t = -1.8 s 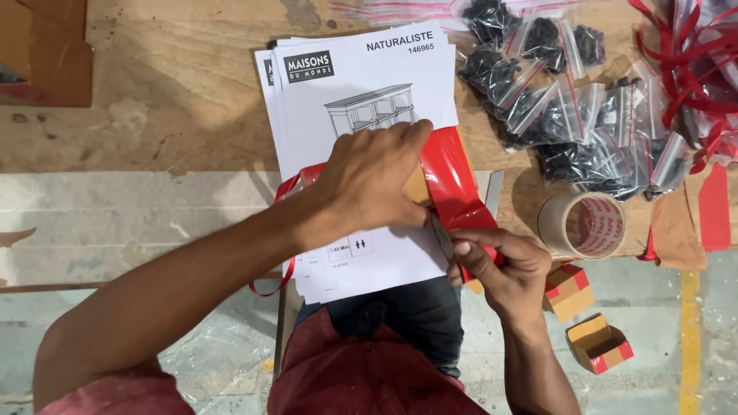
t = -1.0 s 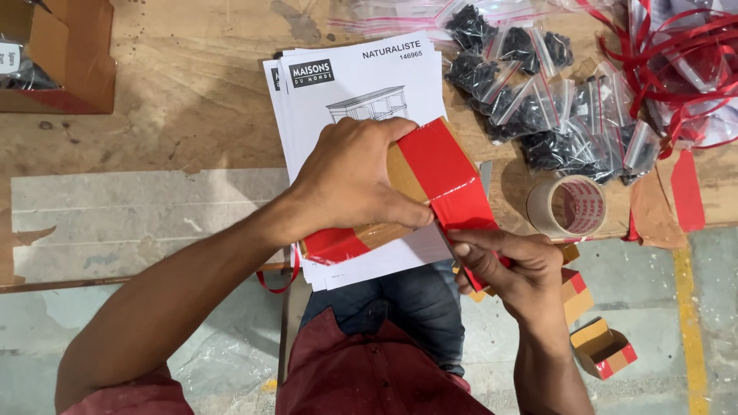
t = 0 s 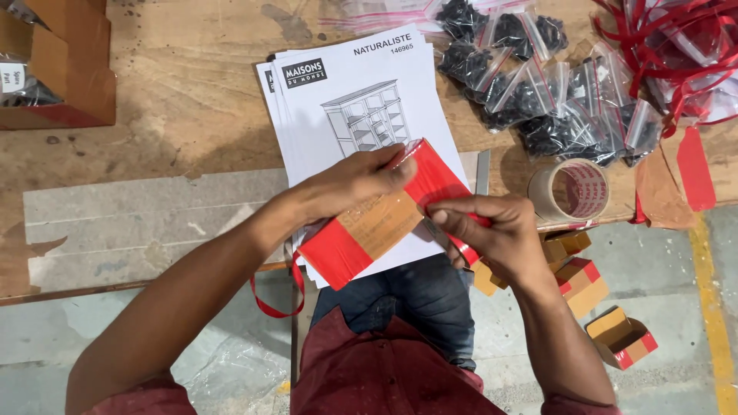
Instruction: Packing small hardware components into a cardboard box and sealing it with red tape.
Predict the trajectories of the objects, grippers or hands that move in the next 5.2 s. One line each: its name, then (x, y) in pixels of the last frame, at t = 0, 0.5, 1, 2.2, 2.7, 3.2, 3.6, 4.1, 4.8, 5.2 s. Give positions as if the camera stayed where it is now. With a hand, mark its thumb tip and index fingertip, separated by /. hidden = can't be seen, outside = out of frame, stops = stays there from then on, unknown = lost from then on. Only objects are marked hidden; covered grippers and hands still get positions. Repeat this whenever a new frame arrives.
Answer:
small cardboard box with red-taped ends: (378, 217) (367, 215) (369, 201) (335, 160) (338, 161) (339, 156) (332, 147) (321, 106) (309, 112) (314, 112)
red tape roll: (459, 234) (445, 228) (441, 218) (409, 164) (421, 189) (412, 216) (405, 141) (393, 129) (377, 167) (394, 170)
red ribbon: (277, 309) (277, 306) (285, 302) (273, 288) (270, 288) (266, 277) (254, 239) (260, 230) (229, 194) (229, 194)
left hand: (408, 177)/(399, 184) (410, 153)/(391, 145) (373, 236)/(414, 151) (366, 180)/(344, 139) (363, 188)/(346, 135) (361, 191)/(346, 135) (357, 145)/(339, 92) (335, 131)/(325, 107) (346, 138)/(388, 86) (341, 136)/(405, 113)
right hand: (443, 220)/(433, 209) (431, 207)/(420, 201) (426, 197)/(417, 197) (379, 114)/(368, 125) (397, 155)/(385, 162) (394, 180)/(380, 186) (373, 90)/(364, 102) (360, 74)/(352, 87) (354, 123)/(344, 137) (404, 187)/(422, 140)

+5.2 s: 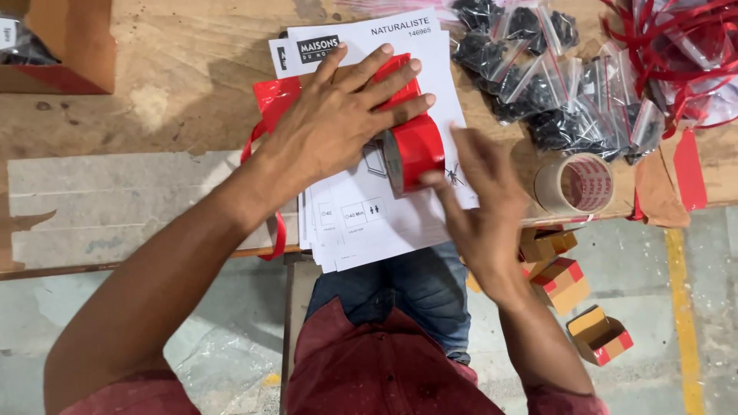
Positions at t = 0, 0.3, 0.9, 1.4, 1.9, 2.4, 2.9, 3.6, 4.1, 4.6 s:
small cardboard box with red-taped ends: (339, 97) (346, 103) (342, 104) (344, 100) (342, 114) stops
red tape roll: (414, 154) (414, 154) (410, 167) (412, 168) (413, 180) (407, 182) (402, 185) (397, 184) (402, 187) (406, 190)
metal cutter blade: (488, 177) (488, 177) (488, 177) (488, 177) (498, 173) (515, 213) (440, 146) (412, 145) (516, 137) (500, 151)
left hand: (363, 123)/(432, 102) (371, 124)/(439, 119) (365, 136)/(422, 129) (387, 140)/(403, 136) (384, 177)/(408, 161) (387, 186)/(404, 162) (386, 187)/(402, 181) (383, 190)/(400, 183) (386, 194)/(405, 189) (391, 204)/(407, 196)
right hand: (432, 174)/(452, 128) (450, 140)/(473, 73) (473, 201)/(491, 156) (485, 239)/(491, 195) (482, 237)/(489, 198) (547, 232)/(537, 228) (486, 129)/(482, 140) (450, 142)/(442, 139) (562, 149)/(552, 149) (501, 187)/(501, 170)

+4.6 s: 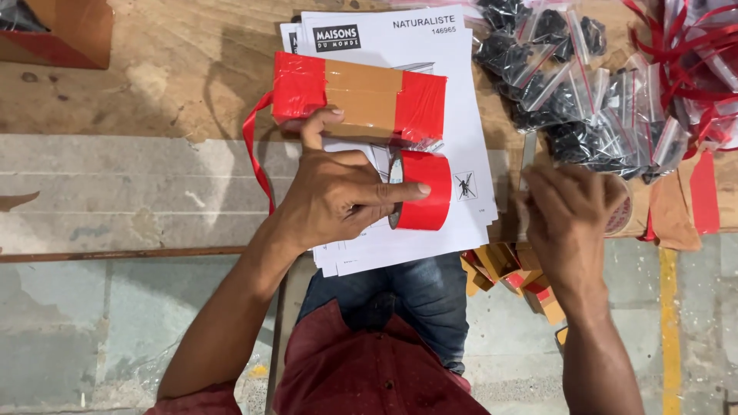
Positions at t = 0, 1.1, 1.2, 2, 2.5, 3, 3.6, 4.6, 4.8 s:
red tape roll: (421, 190) (418, 195) (417, 194) (418, 196) (421, 199) (434, 208) (435, 209) (462, 214) (486, 222)
left hand: (403, 204)/(423, 198) (399, 208)/(415, 204) (398, 208)/(416, 204) (396, 208)/(417, 205) (400, 215)/(430, 212) (418, 228)/(458, 232) (426, 235)/(462, 237) (481, 258)/(484, 232) (485, 255)/(492, 250)
right hand: (520, 192)/(523, 173) (449, 138)/(410, 94) (456, 132)/(409, 94) (447, 143)/(404, 98) (470, 227)/(493, 162) (476, 206)/(480, 161) (473, 210)/(466, 183) (504, 255)/(504, 234) (510, 272)/(512, 249)

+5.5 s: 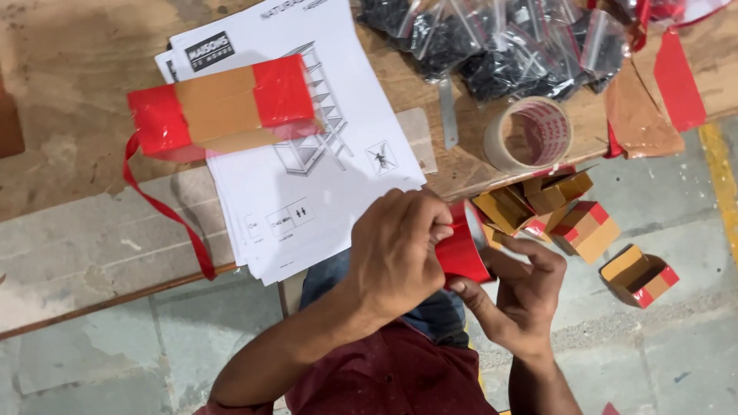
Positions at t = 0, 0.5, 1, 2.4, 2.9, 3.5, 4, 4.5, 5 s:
small cardboard box with red-taped ends: (221, 110) (221, 110) (221, 110) (175, 47) (163, 65) (161, 98) stops
red tape roll: (464, 242) (494, 221) (485, 214) (444, 247) stops
metal cutter blade: (449, 112) (449, 112) (449, 112) hidden hidden hidden hidden (531, 219) (360, 247)
red ribbon: (164, 207) (164, 207) (164, 207) (174, 186) (214, 204) (236, 236) (229, 246) (214, 248) (221, 264)
left hand: (438, 220)/(434, 224) (479, 196)/(471, 177) (471, 213)/(484, 188) (193, 239)/(178, 204) (238, 304)/(218, 264) (283, 347)/(281, 328) (279, 361)/(276, 340) (257, 363)/(264, 344) (266, 385)/(282, 362)
right hand: (454, 286)/(510, 245) (487, 223)/(521, 209) (480, 220)/(517, 202) (260, 57)/(203, 3) (301, 46)/(269, 18) (427, 167)/(440, 108) (421, 211)/(439, 167) (507, 227)/(498, 218) (372, 275)/(373, 265)

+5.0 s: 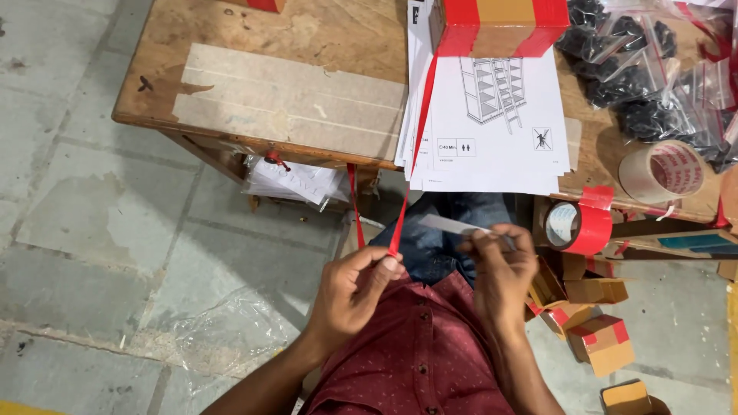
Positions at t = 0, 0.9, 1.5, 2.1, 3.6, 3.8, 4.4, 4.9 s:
metal cutter blade: (461, 228) (402, 249) (415, 254) (417, 237) (430, 219) (436, 223) (501, 251) (442, 230)
red ribbon: (416, 152) (423, 149) (418, 144) (411, 134) (410, 130) (410, 125) (407, 141) (407, 141)
left hand: (392, 263)/(399, 260) (403, 259)/(403, 244) (407, 235)/(420, 229) (419, 221)/(420, 215) (419, 195)/(426, 203) (425, 189)/(433, 194) (394, 251)/(393, 203) (374, 268)/(373, 246)
right hand: (485, 236)/(491, 227) (431, 260)/(417, 247) (443, 264)/(430, 254) (435, 258)/(424, 249) (432, 247)/(431, 252) (434, 260)/(441, 269) (498, 275)/(488, 284) (457, 247)/(450, 240)

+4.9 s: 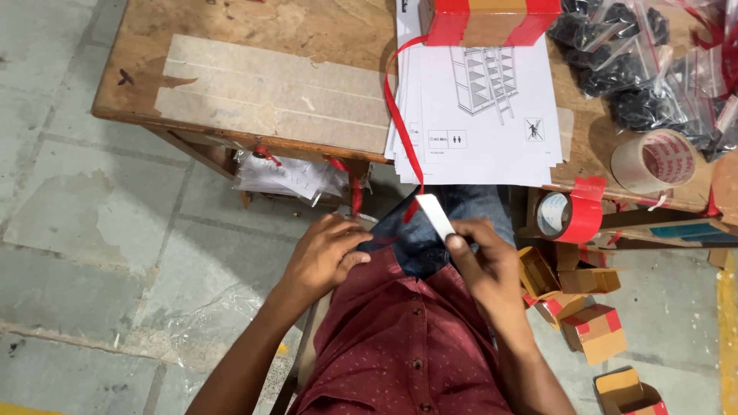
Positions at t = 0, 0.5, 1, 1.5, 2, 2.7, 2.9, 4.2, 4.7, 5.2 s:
small cardboard box with red-taped ends: (490, 18) (490, 18) outside outside outside outside (723, 10) hidden hidden hidden
metal cutter blade: (437, 219) (341, 109) (349, 116) (349, 116) (349, 116) (349, 116) (349, 116) hidden hidden hidden
red ribbon: (401, 129) (401, 129) (398, 138) (408, 118) (496, 109) (544, 55) (554, 43) hidden hidden hidden
left hand: (370, 258)/(369, 237) (395, 289)/(406, 270) (407, 284)/(423, 260) (456, 242)/(468, 216) (532, 68)/(473, 11) (565, 98)/(544, 35) (577, 95)/(553, 30) (428, 224)/(437, 208) (422, 224)/(432, 212) (459, 229)/(459, 206)
right hand: (452, 236)/(445, 230) (368, 109)/(370, 98) (477, 57)/outside (496, 58)/outside (555, 105)/(599, 4) (646, 130)/outside (649, 152)/(701, 100) outside unknown

